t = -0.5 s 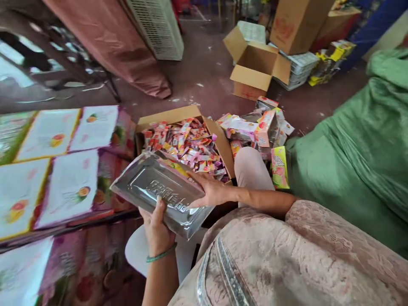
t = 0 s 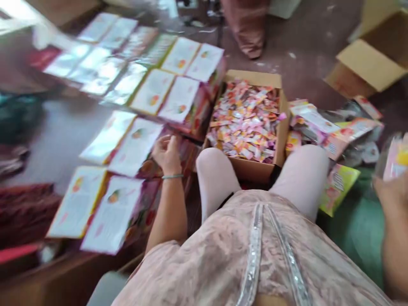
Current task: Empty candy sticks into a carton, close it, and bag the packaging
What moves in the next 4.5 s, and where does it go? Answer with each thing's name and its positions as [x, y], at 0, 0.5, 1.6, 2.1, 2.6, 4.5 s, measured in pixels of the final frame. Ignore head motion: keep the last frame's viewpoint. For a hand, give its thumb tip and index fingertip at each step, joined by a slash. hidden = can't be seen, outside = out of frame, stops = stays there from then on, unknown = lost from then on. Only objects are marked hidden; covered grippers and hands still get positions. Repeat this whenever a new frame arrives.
pink and yellow candy box with clear tray: [397, 160] hidden [326, 144] stops
green guava candy box with clear tray: hidden [201, 160] [201, 163] [194, 146] [176, 101] [178, 94]
right hand: [361, 160]/outside [320, 152]/[328, 140] [308, 148]/[317, 142] [289, 146]/[294, 137] [250, 122]/[265, 112] [221, 103]/[226, 99]

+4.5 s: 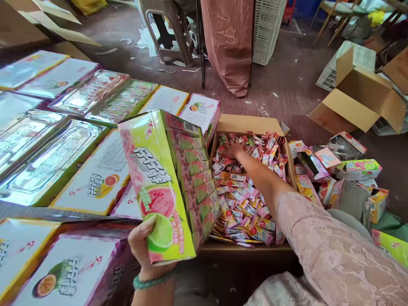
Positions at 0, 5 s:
green guava candy box with clear tray: [169, 187] [196, 190]
left hand: [152, 216]/[154, 218] [175, 185]/[165, 166]
right hand: [219, 153]/[223, 145] [243, 183]/[242, 169]

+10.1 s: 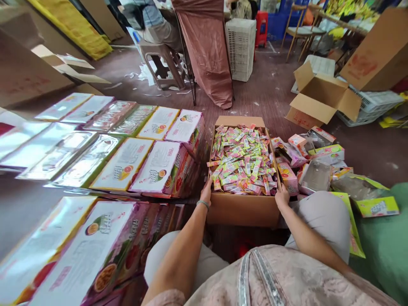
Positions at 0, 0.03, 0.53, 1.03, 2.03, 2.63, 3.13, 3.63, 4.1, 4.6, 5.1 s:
brown cardboard carton of candy sticks: [243, 170] [244, 169] [245, 169] [245, 155] [246, 153] [243, 159] [244, 159] [248, 159] [237, 157] [239, 163] [246, 167]
right hand: [278, 189]/[281, 184] [279, 187]/[281, 182] [279, 197]/[277, 200] [256, 171]/[264, 158] [281, 111]/[267, 121] [250, 142]/[249, 137] [280, 142]/[277, 143] [296, 145]/[292, 149] [257, 142]/[256, 136] [248, 135]/[251, 129] [249, 127]/[256, 130]

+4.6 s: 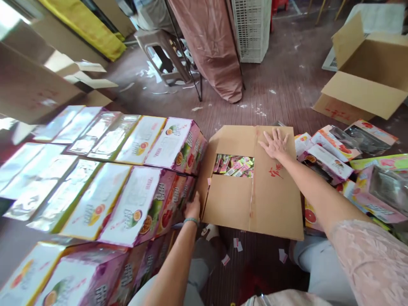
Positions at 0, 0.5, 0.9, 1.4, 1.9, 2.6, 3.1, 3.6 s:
brown cardboard carton of candy sticks: [247, 178] [256, 185] [264, 178] [264, 178] [284, 180] [282, 178] [287, 178] [287, 171]
purple passion fruit candy box: [174, 143] [174, 143] [174, 143] [174, 143] [174, 143] [174, 143] [215, 175] [183, 291]
right hand: [259, 143]/[264, 133] [260, 131]/[270, 132] [297, 131]/[303, 136] [299, 131]/[303, 136] [298, 144]/[304, 137] [278, 160]/[281, 148] [279, 159]/[282, 148] [257, 183]/[256, 171]

